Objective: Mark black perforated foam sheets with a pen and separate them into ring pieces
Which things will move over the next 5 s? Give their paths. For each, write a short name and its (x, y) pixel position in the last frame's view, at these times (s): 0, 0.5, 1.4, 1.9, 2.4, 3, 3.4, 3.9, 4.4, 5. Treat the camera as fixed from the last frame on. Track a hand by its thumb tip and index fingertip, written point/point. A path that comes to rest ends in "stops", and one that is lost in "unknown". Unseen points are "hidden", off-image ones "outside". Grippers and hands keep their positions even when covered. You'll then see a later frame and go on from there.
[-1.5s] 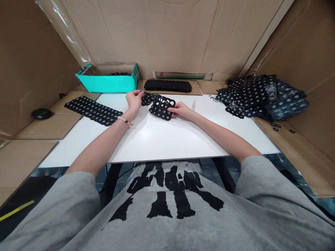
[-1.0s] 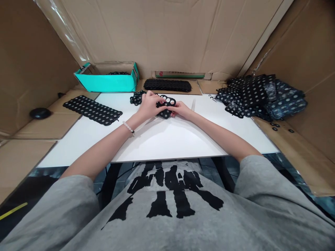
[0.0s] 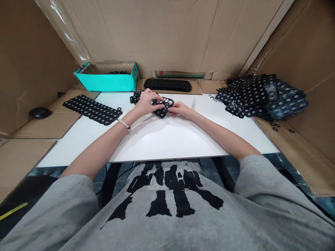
left hand: (164, 106)/(163, 102) (168, 112)/(166, 108) (140, 91)/(137, 88) unknown

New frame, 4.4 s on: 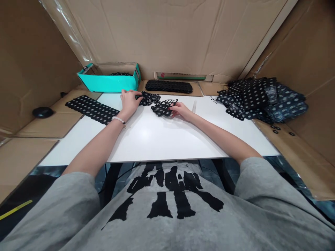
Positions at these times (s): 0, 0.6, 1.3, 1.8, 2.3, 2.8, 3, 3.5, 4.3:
small black foam ring: hidden hidden hidden hidden hidden hidden hidden (134, 128) (144, 94)
left hand: (143, 95)/(142, 95) (168, 108)/(168, 110) (155, 100)/(154, 98) (156, 97)/(154, 98) (152, 98)/(152, 97) (167, 111)/(164, 110) (163, 103)/(159, 104) (143, 96)/(142, 95) (143, 101)/(145, 98)

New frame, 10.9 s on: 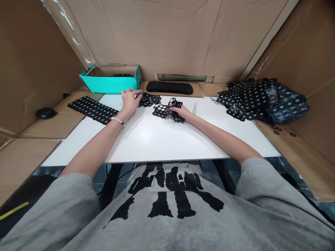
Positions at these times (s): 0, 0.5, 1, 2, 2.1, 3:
left hand: (143, 95)/(144, 93) (166, 114)/(163, 111) (137, 96)/(137, 93) (139, 90)/(140, 93) unknown

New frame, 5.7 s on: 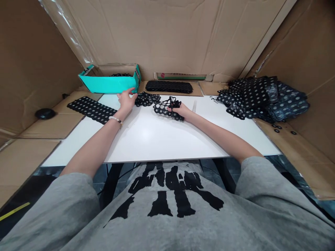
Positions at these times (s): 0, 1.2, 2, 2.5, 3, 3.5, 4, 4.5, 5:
left hand: (140, 95)/(138, 92) (160, 106)/(156, 102) (149, 99)/(146, 97) (135, 96)/(135, 94) (155, 110)/(154, 111) (134, 93)/(136, 93) (133, 96)/(133, 93) (128, 97)/(130, 96) (148, 95)/(148, 96)

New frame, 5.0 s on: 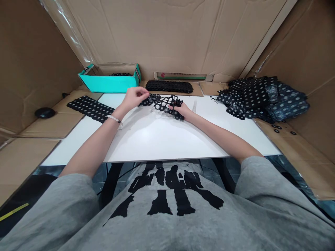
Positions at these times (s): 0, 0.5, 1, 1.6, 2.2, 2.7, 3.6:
left hand: (148, 95)/(148, 95) (165, 113)/(164, 107) (163, 110)/(164, 106) (164, 107)/(162, 104) (137, 96)/(135, 95) (148, 95)/(147, 94) unknown

